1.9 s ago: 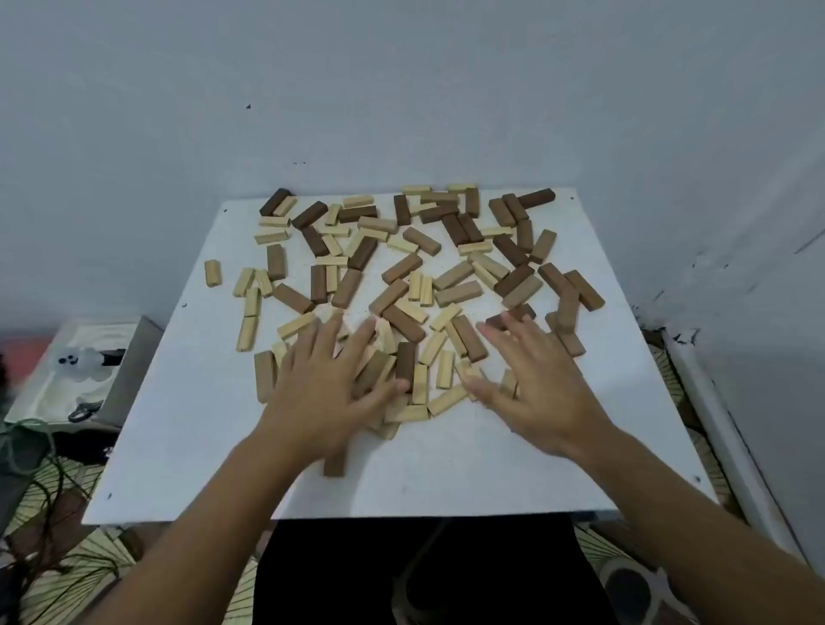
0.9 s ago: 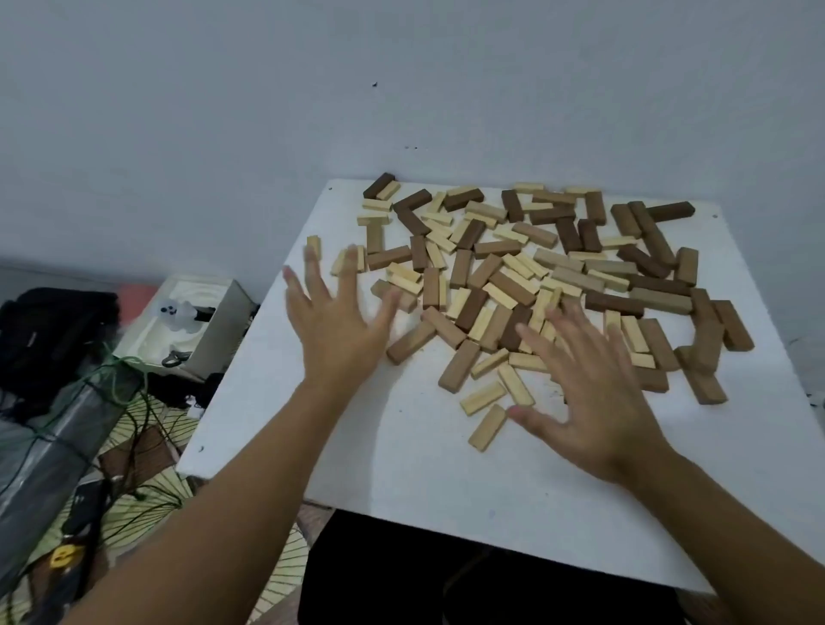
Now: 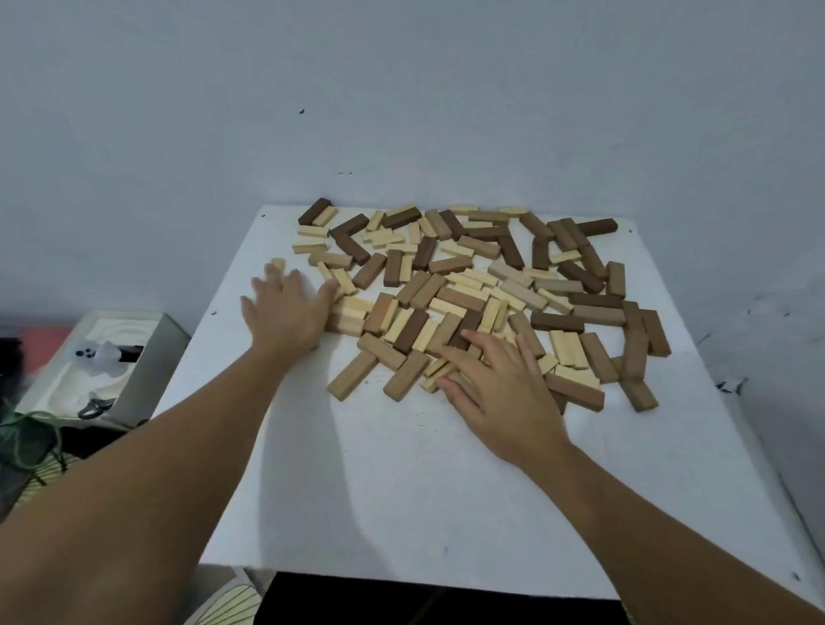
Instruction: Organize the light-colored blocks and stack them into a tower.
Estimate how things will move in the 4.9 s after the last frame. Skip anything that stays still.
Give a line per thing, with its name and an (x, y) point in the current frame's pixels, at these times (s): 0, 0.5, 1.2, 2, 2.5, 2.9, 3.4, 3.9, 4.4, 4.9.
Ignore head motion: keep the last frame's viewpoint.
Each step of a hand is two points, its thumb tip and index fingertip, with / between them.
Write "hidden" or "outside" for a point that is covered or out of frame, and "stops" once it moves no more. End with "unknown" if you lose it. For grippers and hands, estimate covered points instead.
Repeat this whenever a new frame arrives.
pile of light and dark wooden blocks: (467, 290) (469, 292) (458, 295) (451, 311) (445, 310) (440, 307) (453, 298) (452, 290) (459, 270) (459, 275)
left hand: (334, 280)/(301, 276) (385, 285)/(353, 258) (396, 287)/(366, 257) (344, 233)/(312, 226) (364, 224)/(335, 215) (368, 225)/(345, 216) (457, 474)/(474, 362) (446, 393)/(449, 365) (433, 244)/(435, 265) (498, 442)/(497, 332)
right hand: (447, 375)/(443, 348) (492, 344)/(499, 310) (530, 296)/(547, 270) (562, 250)/(571, 235) (509, 239)/(532, 220) (495, 246)/(517, 216) (520, 445)/(506, 349) (512, 405)/(515, 359) (527, 333)/(522, 307) (528, 387)/(535, 324)

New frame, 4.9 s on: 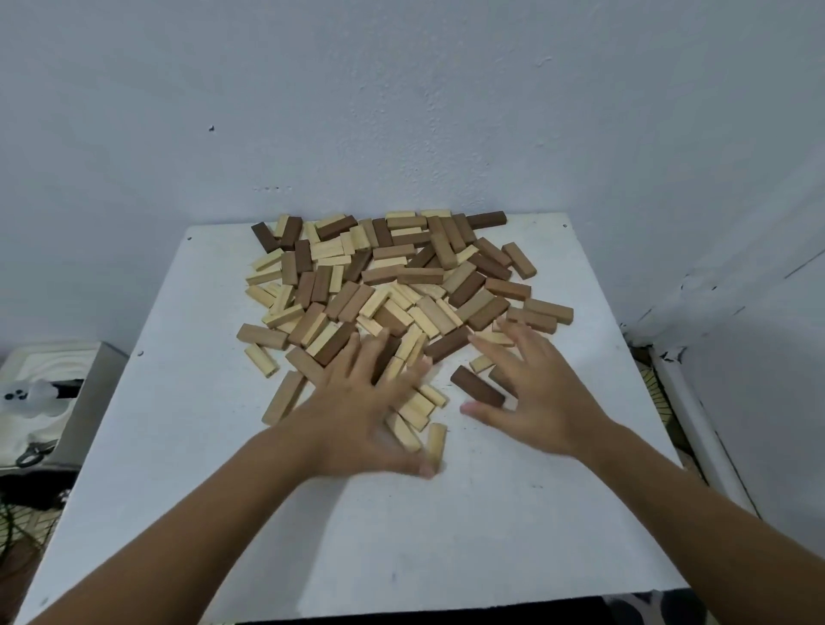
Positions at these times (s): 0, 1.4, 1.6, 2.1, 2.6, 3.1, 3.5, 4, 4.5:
pile of light and dark wooden blocks: (389, 296) (398, 290) (401, 287) (403, 287) (393, 283) (408, 284) (392, 284) stops
left hand: (435, 466)/(431, 352) (419, 350)/(411, 314) (411, 286)/(394, 235) (389, 419)/(376, 353) (348, 394)/(367, 381) (400, 262)/(388, 233) (393, 416)/(397, 388) (353, 273)/(352, 262) (345, 397)/(317, 337)
right hand: (466, 401)/(472, 335) (476, 397)/(496, 368) (478, 395)/(497, 367) (459, 295)/(482, 296) (432, 440)/(431, 374) (445, 421)/(445, 400) (440, 414)/(448, 397) (408, 280)/(413, 257) (423, 370)/(419, 323)

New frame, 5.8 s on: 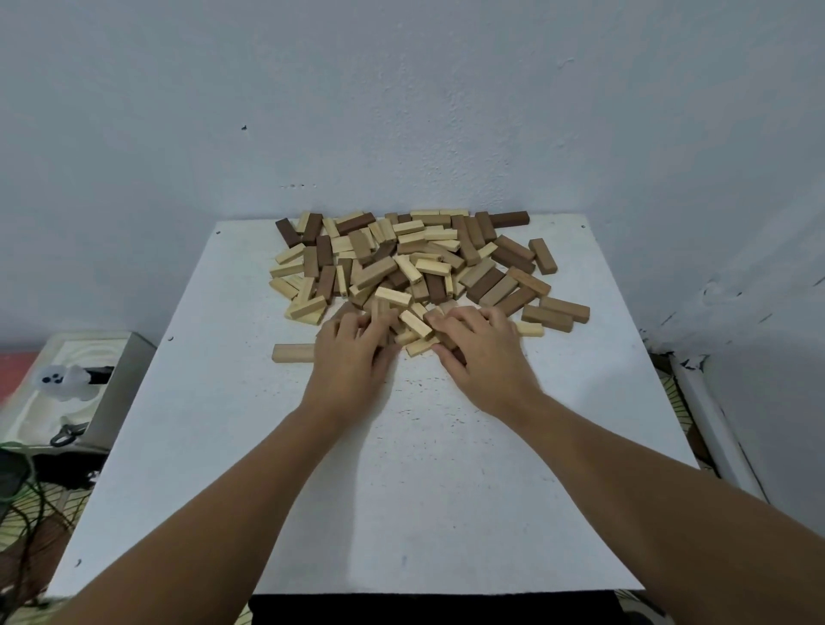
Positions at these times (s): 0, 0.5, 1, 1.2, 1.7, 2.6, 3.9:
left hand: (395, 344)/(396, 314) (387, 260)/(391, 242) (377, 353)/(353, 303) (382, 334)/(362, 286) (381, 332)/(354, 284) (408, 375)/(416, 361) (449, 385)/(449, 346)
right hand: (438, 345)/(434, 317) (448, 341)/(442, 318) (412, 259)/(416, 236) (402, 253)/(410, 223) (466, 351)/(463, 308) (513, 360)/(500, 335) (484, 388)/(484, 355)

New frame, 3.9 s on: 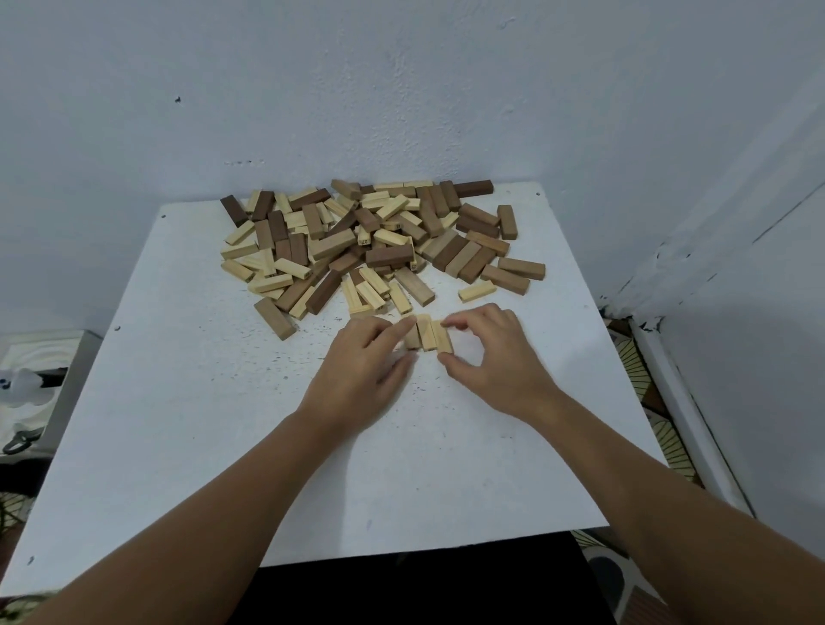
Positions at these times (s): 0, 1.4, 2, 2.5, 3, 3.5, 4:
row of three light wooden blocks: (428, 334) (403, 379) (398, 380) (397, 383) (395, 390) (384, 402) (384, 402)
left hand: (409, 354)/(406, 316) (392, 405)/(371, 340) (396, 411)/(389, 362) (395, 413)/(390, 366) (393, 423)/(390, 374) (378, 436)/(378, 387) (379, 437)/(377, 390)
right hand: (443, 355)/(442, 323) (404, 405)/(402, 360) (398, 403)/(397, 355) (400, 406)/(400, 358) (397, 412)/(394, 364) (381, 429)/(381, 376) (386, 431)/(390, 380)

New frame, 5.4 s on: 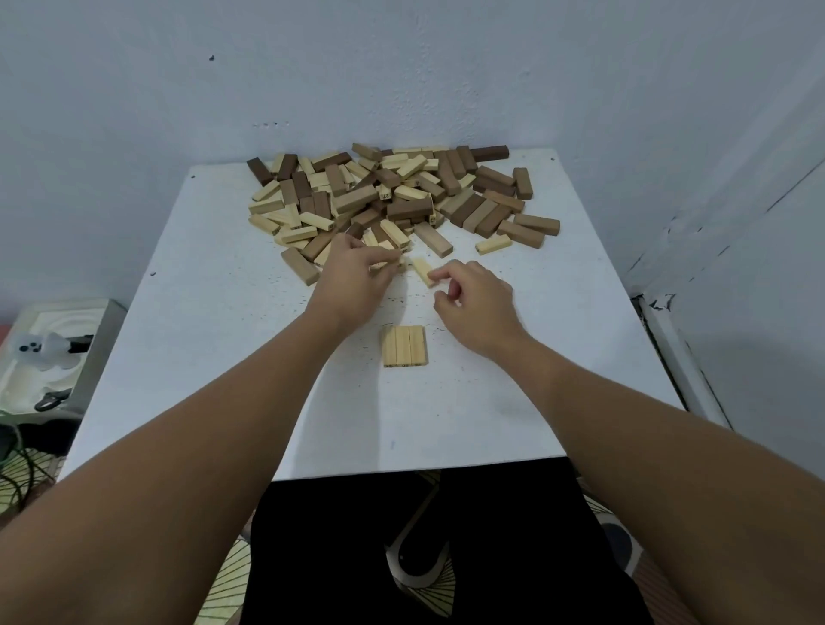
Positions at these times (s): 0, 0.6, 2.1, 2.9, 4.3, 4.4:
row of three light wooden blocks: hidden hidden hidden (412, 286) (448, 304) (448, 304)
left hand: (395, 262)/(397, 249) (393, 290)/(389, 267) (393, 290)/(386, 297) (400, 286)/(391, 271) (392, 370)/(388, 321) (394, 372)/(393, 323)
right hand: (439, 291)/(428, 275) (424, 295)/(429, 259) (429, 282)/(438, 263) (442, 285)/(425, 249) (414, 376)/(411, 312) (412, 372)/(412, 315)

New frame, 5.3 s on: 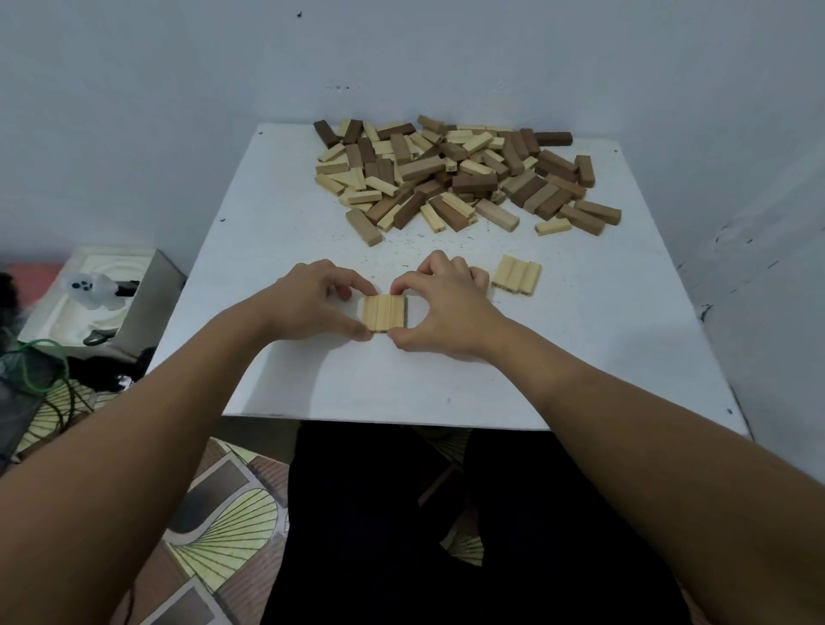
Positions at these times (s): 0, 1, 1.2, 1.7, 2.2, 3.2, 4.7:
row of three light wooden blocks: (384, 312) (401, 317) stops
row of three light wooden blocks: (517, 274) (517, 274) (517, 274) (536, 276) (535, 280) (532, 318) (534, 323)
left hand: (374, 332)/(378, 294) (414, 296)/(402, 244) (470, 273)/(462, 249) (511, 296)/(501, 262) (509, 297)/(507, 262) (518, 336)/(500, 297) (502, 338)/(497, 310)
right hand: (389, 330)/(391, 292) (466, 302)/(479, 258) (524, 292)/(541, 255) (525, 292)/(543, 257) (525, 295)/(534, 263) (538, 329)/(540, 316) (529, 343)/(537, 329)

